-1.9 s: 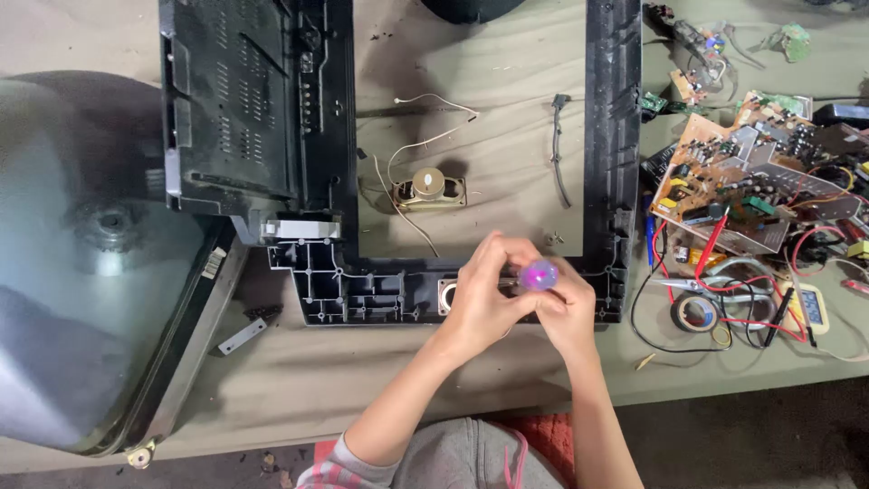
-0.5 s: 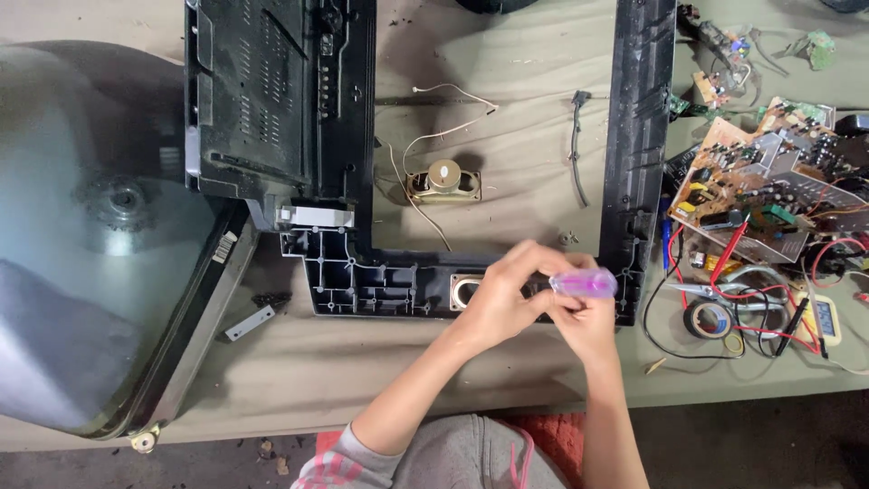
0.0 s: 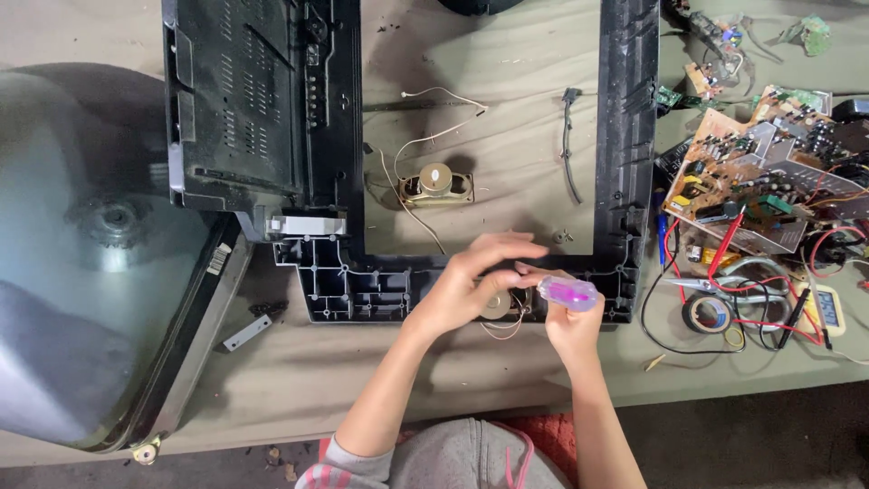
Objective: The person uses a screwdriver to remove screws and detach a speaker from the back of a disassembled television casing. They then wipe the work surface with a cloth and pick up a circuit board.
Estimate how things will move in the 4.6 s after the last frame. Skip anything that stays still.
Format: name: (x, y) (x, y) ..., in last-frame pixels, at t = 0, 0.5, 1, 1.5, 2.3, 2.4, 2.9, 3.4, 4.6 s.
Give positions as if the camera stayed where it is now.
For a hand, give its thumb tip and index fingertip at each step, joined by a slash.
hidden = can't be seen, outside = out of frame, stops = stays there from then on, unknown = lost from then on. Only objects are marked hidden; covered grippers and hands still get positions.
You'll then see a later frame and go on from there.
purple-handled screwdriver: (559, 291) (551, 290) (559, 292) (553, 301) (644, 298) (643, 298) (635, 301) (637, 302) (660, 298)
left hand: (522, 276)/(540, 252) (566, 320)/(559, 265) (546, 298)/(570, 271) (542, 310)/(540, 261) (529, 289)/(521, 276) (529, 287)/(521, 279) (531, 284)/(522, 278) (539, 289)/(526, 270) (534, 299)/(534, 290)
right hand: (538, 274)/(519, 281) (514, 295)/(532, 285) (553, 289)/(547, 297) (528, 277)/(523, 295) (583, 273)/(567, 278) (581, 273)/(564, 278) (579, 275)/(566, 276) (581, 277)/(569, 275) (602, 278)/(594, 277)

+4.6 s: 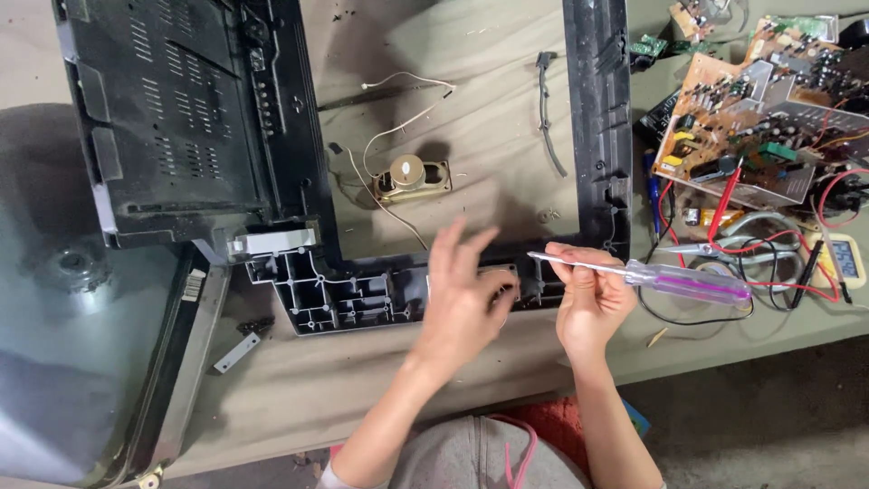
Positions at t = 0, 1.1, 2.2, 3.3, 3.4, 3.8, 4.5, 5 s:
purple-handled screwdriver: (645, 276) (637, 273) (585, 325) (555, 320) (563, 325) (553, 323) (545, 322) (525, 305)
left hand: (512, 290)/(510, 282) (362, 311)/(360, 299) (486, 323)/(476, 266) (531, 350)/(577, 312) (547, 343)/(581, 320) (545, 335)/(573, 318) (524, 318)/(558, 314) (535, 341)/(530, 299)
right hand: (582, 260)/(573, 260) (580, 265)/(574, 259) (531, 307)/(522, 307) (551, 319)/(540, 325) (551, 311)/(547, 325) (540, 311)/(537, 322) (487, 330)/(486, 320) (499, 326)/(506, 297)

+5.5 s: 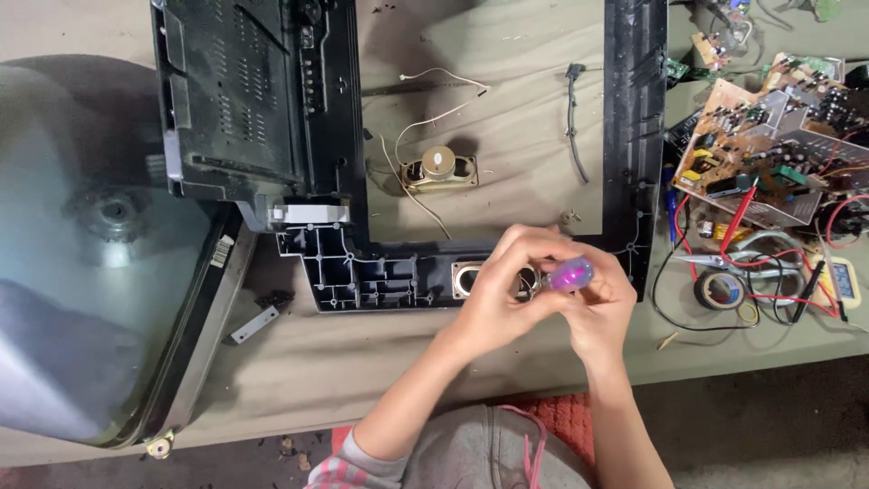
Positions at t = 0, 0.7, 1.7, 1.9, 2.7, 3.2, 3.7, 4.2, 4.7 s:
purple-handled screwdriver: (565, 276) (557, 277) (526, 277) (533, 288) (575, 303) (582, 299) (576, 290) (574, 283) (577, 292)
left hand: (580, 302)/(571, 247) (585, 300)/(565, 247) (558, 305)/(561, 238) (565, 315)/(590, 258) (606, 337)/(607, 288) (603, 320)/(616, 282) (595, 315)/(610, 278) (592, 306)/(611, 268) (591, 317)/(612, 271)
right hand: (530, 291)/(569, 250) (550, 275)/(556, 295) (541, 285)/(531, 294) (544, 289)/(540, 293) (567, 318)/(562, 316) (549, 301)/(558, 302) (565, 295)/(568, 317) (562, 295)/(558, 311) (565, 292)/(567, 306)

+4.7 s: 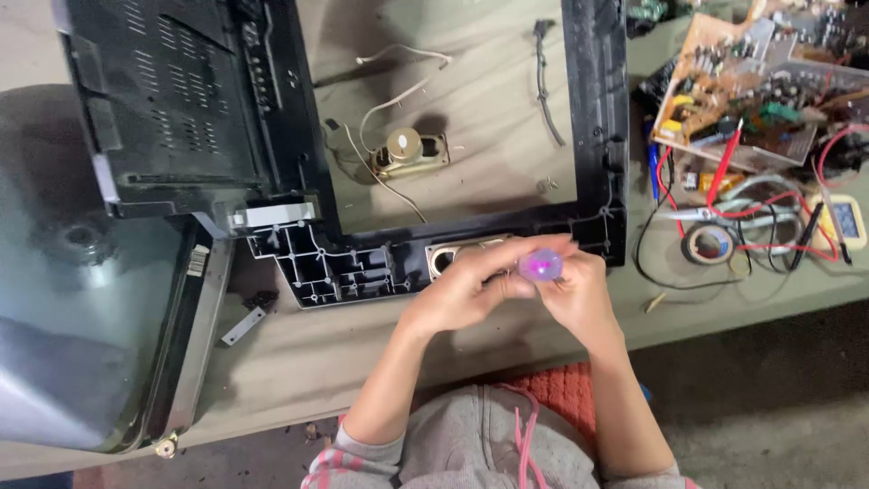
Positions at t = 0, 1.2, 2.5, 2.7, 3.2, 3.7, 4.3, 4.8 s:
purple-handled screwdriver: (539, 266) (536, 263) (590, 211) (594, 214) (599, 258) (582, 259) (627, 272) (596, 256)
left hand: (542, 292)/(558, 244) (527, 272)/(546, 231) (506, 274)/(509, 259) (508, 269)/(506, 260) (493, 278)/(493, 267) (487, 284)/(480, 244) stops
right hand: (536, 266)/(539, 279) (530, 273)/(531, 281) (553, 264)/(550, 252) (547, 262)/(550, 247) (536, 262)/(537, 259) (523, 266)/(527, 264) (555, 266)/(554, 263) (536, 268)/(541, 263)

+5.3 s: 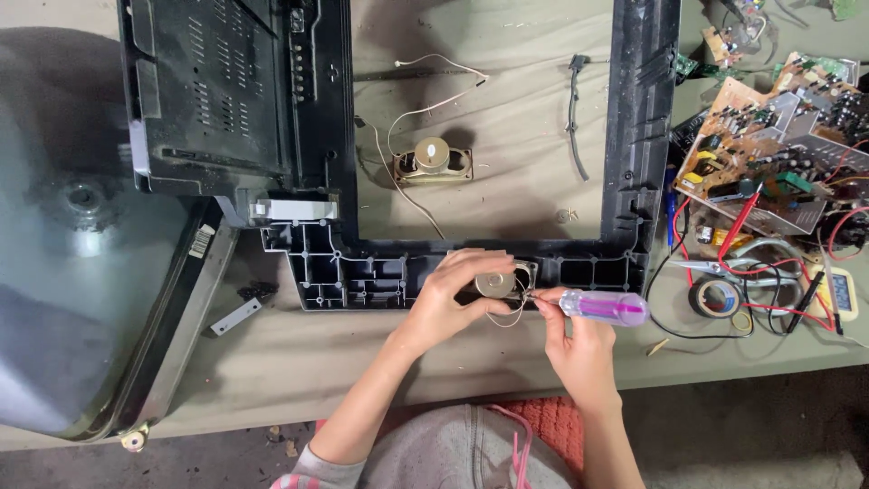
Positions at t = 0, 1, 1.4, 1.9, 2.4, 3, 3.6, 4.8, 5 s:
purple-handled screwdriver: (587, 304) (575, 325) (564, 330) (556, 330) (573, 331) (655, 359) (645, 367) (482, 424) (492, 425)
left hand: (509, 310)/(509, 264) (580, 343)/(603, 286) (577, 354)/(586, 310) (555, 341)/(591, 293) (572, 358)/(573, 289) (531, 311)/(542, 294) (552, 300)/(540, 299) (216, 325)/(222, 306) (227, 318)/(224, 297)
right hand: (547, 303)/(543, 300) (541, 317)/(535, 307) (518, 321)/(544, 307) (533, 315)/(538, 320) (538, 310)/(545, 315) (598, 314)/(587, 295) (591, 314)/(581, 297) (423, 367)/(417, 389) (444, 368)/(432, 371)

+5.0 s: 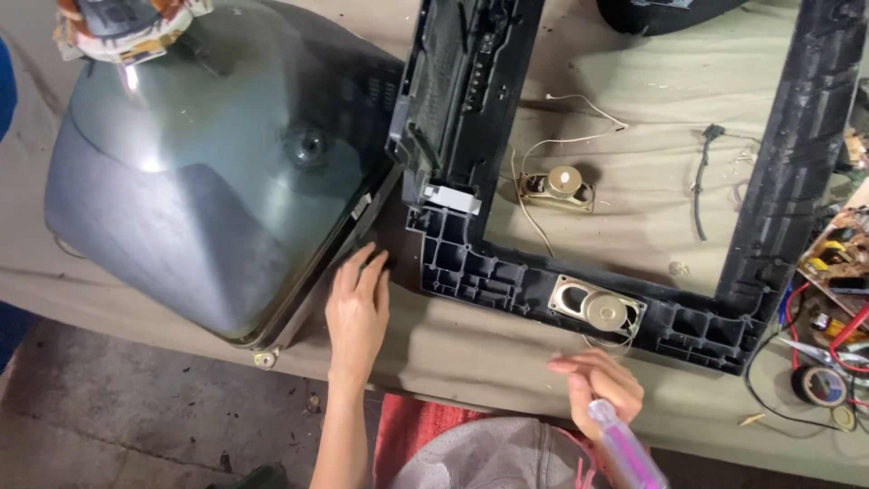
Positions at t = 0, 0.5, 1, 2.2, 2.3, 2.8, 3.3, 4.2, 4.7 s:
purple-handled screwdriver: (612, 431) (685, 368) (720, 376) (697, 441) (779, 479) outside (833, 392) (572, 349) (577, 350)
small metal-framed speaker with wires: (599, 307) (603, 313) (601, 309) (501, 275) (503, 272) (530, 304) (568, 339) (478, 336) (444, 360)
left hand: (381, 272)/(384, 254) (600, 344)/(609, 282) (638, 345)/(639, 291) (500, 298)/(520, 269) (515, 311)/(500, 264) (557, 359)/(540, 302) (562, 347)/(592, 336) (477, 337)/(482, 321) (448, 357)/(472, 355)
right hand: (573, 367)/(554, 368) (659, 342)/(662, 314) (692, 348)/(683, 314) (629, 414)/(620, 434) (675, 437)/(668, 447) outside/(866, 460) (744, 372)/(759, 397) (586, 346)/(572, 326) (576, 329)/(578, 326)

